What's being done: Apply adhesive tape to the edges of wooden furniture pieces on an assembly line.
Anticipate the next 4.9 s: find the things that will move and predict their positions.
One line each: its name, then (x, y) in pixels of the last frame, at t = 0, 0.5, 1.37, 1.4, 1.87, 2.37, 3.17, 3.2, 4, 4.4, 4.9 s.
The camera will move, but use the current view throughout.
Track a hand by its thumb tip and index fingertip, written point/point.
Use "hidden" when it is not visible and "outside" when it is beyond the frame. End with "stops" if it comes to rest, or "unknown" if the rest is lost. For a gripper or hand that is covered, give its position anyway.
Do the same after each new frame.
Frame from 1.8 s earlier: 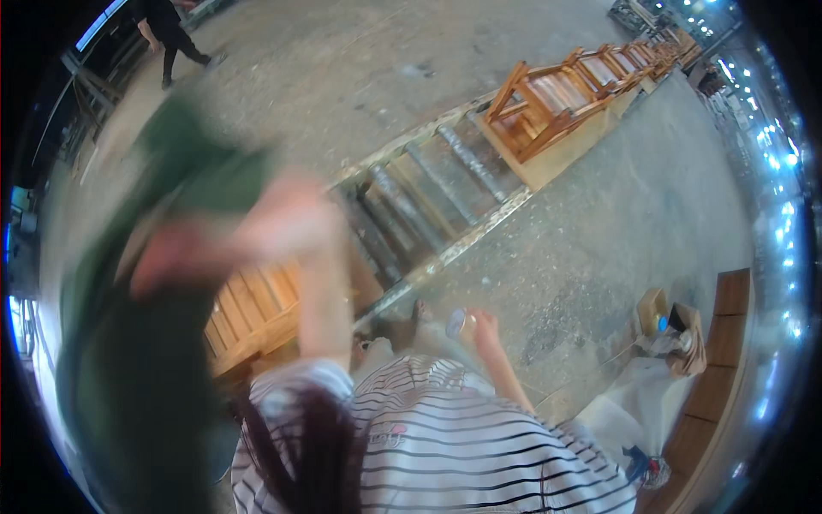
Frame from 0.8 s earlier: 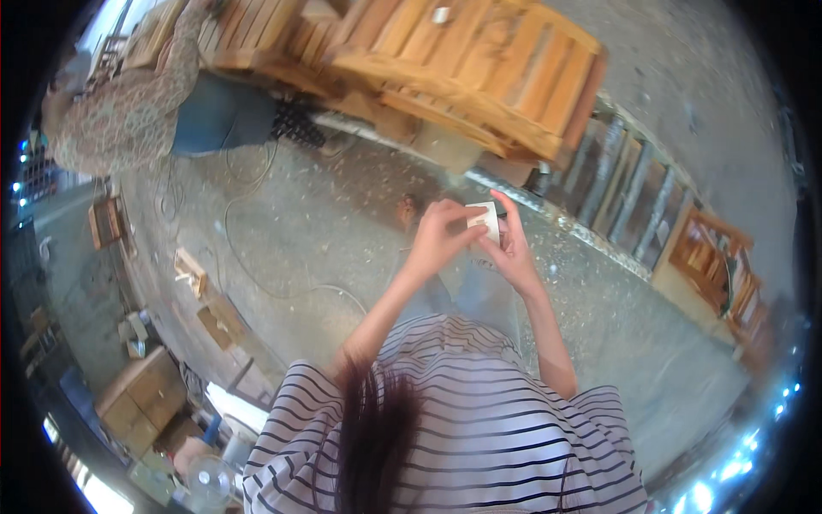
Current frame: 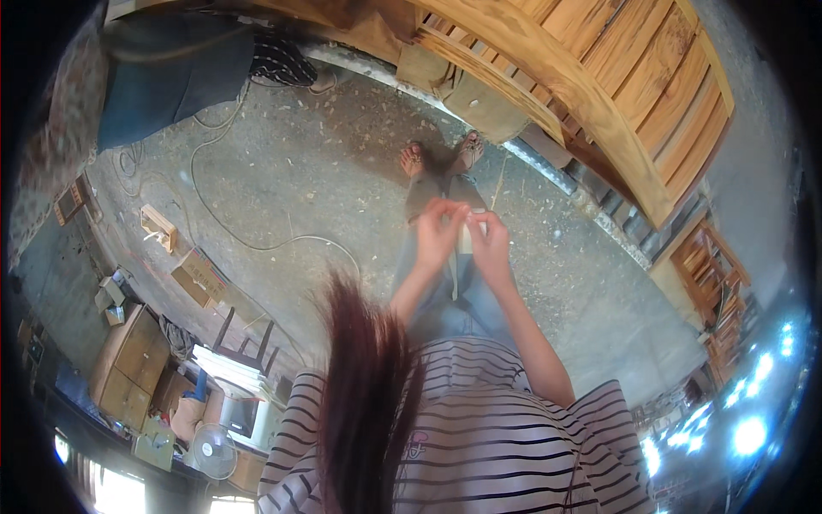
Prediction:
roll of masking tape: (470, 234) (497, 214) (505, 196) (505, 196) (501, 191) (511, 205) (577, 282) (581, 283) (704, 304) (729, 188) (732, 132)
left hand: (457, 207)/(455, 203) (468, 48)/(463, 30) outside outside outside outside (601, 187)/(603, 174) (598, 185)/(601, 171) (692, 311)/(711, 303) (719, 208)/(728, 203) (733, 111)/(734, 104)
right hand: (471, 218)/(471, 220) (497, 216)/(497, 216) (505, 198)/(504, 197) (504, 198)/(504, 197) (500, 194)/(502, 189) (504, 212)/(510, 199) (572, 285)/(583, 274) (575, 287)/(587, 275) (685, 317)/(716, 289) (713, 204)/(726, 183) (724, 132)/(719, 132)

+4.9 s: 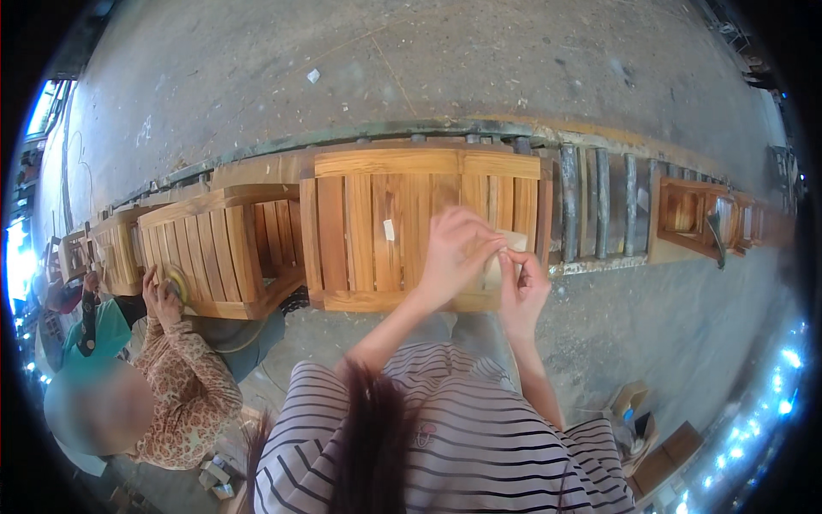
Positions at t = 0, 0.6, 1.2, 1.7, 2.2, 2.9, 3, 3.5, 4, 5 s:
roll of masking tape: (506, 252) (501, 243) (480, 234) (465, 227) (466, 249) (472, 272) (474, 274) (479, 282) (476, 281) (468, 269)
slatted wooden side table: (424, 229) (424, 229) (409, 226) (392, 281) (400, 288) (397, 299) stops
left hand: (494, 243)/(491, 239) (438, 182)/(437, 182) (372, 222)/(383, 141) (345, 323)/(340, 261) (313, 217)/(319, 176) (310, 208)/(317, 171) (312, 206)/(318, 171) (456, 219)/(455, 217) (460, 211)/(459, 201) (459, 207)/(464, 199)
right hand: (503, 256)/(503, 255) (501, 250)/(500, 250) (465, 123)/(468, 121) (453, 229)/(455, 229) (450, 258)/(455, 260) (453, 283)/(458, 285) (454, 286)/(459, 287) (458, 296)/(465, 298) (457, 297)/(464, 298) (469, 283)/(466, 270)

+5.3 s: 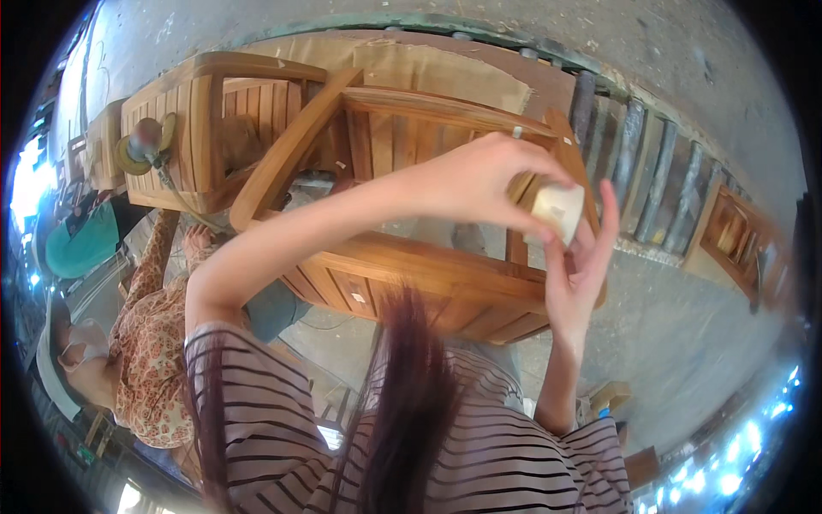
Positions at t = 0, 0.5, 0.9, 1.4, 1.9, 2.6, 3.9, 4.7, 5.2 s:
roll of masking tape: (556, 213) (552, 223) (558, 221) (574, 234) (590, 240) (585, 245) (558, 236) (625, 195) (615, 212)
slatted wooden side table: (417, 218) (417, 218) (417, 218) (417, 218) (417, 218) (417, 218) (410, 215) (398, 208) (430, 137)
left hand: (545, 223)/(568, 184) (536, 237)/(543, 224) (537, 260)/(535, 251) (549, 253)/(544, 245) (561, 251)/(558, 242) (562, 260)/(561, 251) (310, 127)/(305, 96) (411, 137)/(417, 104) (535, 61)/(486, 29)
right hand: (551, 230)/(600, 184) (536, 245)/(568, 196) (553, 248)/(556, 230) (556, 255)/(559, 252) (560, 256)/(573, 254) (569, 268)/(570, 265) (527, 245)/(533, 247) (606, 221)/(631, 204) (608, 236)/(635, 203)

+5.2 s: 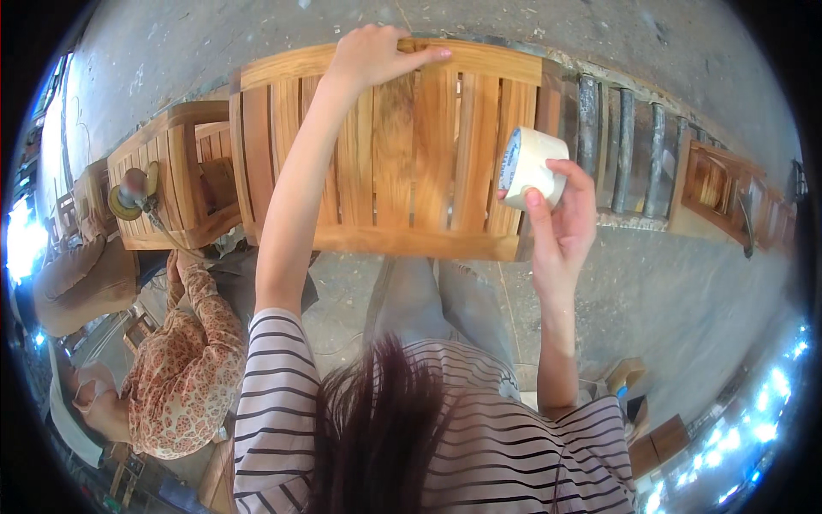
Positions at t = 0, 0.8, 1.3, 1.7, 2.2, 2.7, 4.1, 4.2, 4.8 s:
roll of masking tape: (532, 170) (447, 308) (436, 312) (442, 282) (448, 273) (451, 277) (474, 281) (477, 279) (462, 304)
left hand: (448, 62)/(407, 45) (445, 321)/(444, 317) (429, 303)/(429, 300) (390, 230)/(391, 230) (410, 114)/(403, 108) (413, 113)/(405, 105) (472, 193)/(458, 179) (473, 193)/(460, 179) (456, 295)/(459, 273)
right hand: (530, 193)/(549, 157) (449, 327)/(453, 295) (437, 305)/(438, 303) (442, 279)/(443, 278) (448, 273)/(448, 272) (451, 279)/(450, 277) (475, 281)/(475, 280) (477, 280)/(477, 278) (464, 318)/(475, 294)

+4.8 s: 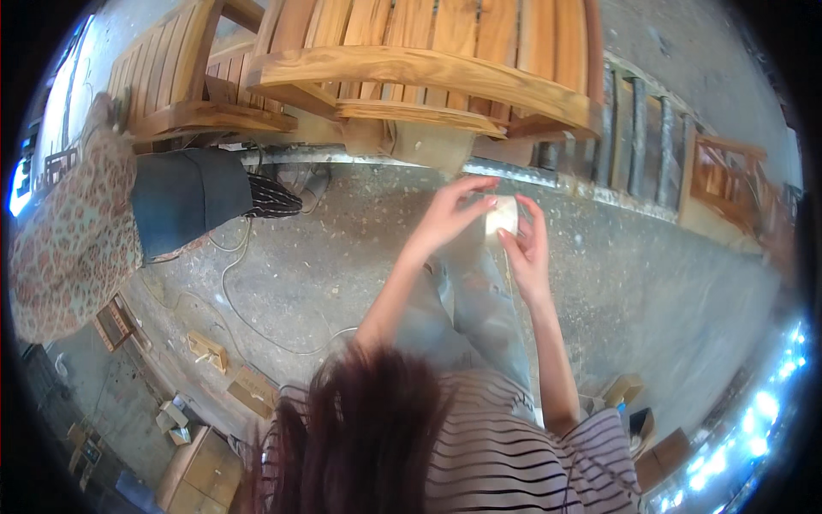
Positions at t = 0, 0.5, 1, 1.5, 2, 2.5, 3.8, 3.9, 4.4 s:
roll of masking tape: (501, 217) (536, 333) (656, 311) (677, 282) (705, 255) (731, 216) hidden hidden (749, 179)
slatted wooden side table: (430, 51) (430, 51) (430, 51) (430, 51) (430, 51) (430, 51) (430, 51) (430, 51) outside
slatted wooden side table: (728, 180) (728, 180) (728, 180) (728, 180) (728, 180) (728, 180) (728, 180) (728, 180) (708, 136)
left hand: (494, 203)/(497, 178) (532, 334)/(535, 324) (656, 325)/(657, 322) (681, 269)/(679, 266) unknown
right hand: (504, 236)/(518, 203) (531, 348)/(547, 311) (650, 315)/(654, 303) (681, 274)/(676, 273) (710, 251)/(706, 250) (734, 210)/(731, 208) unknown

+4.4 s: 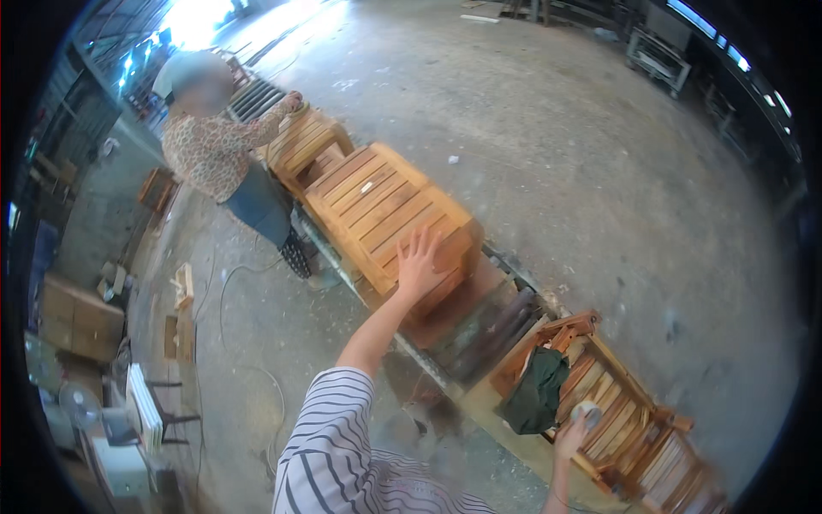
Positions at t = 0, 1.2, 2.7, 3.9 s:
roll of masking tape: (586, 416) (509, 353) (467, 334) (426, 317)
slatted wooden side table: (591, 392) (541, 353) (480, 344) (445, 326)
left hand: (449, 271)/(438, 229) (436, 238)/(425, 216) (351, 420)/(350, 419) (338, 386)/(336, 387)
right hand: (576, 422)/(586, 408) (491, 359)/(495, 344) (453, 331)/(458, 321) (419, 322)/(425, 313)

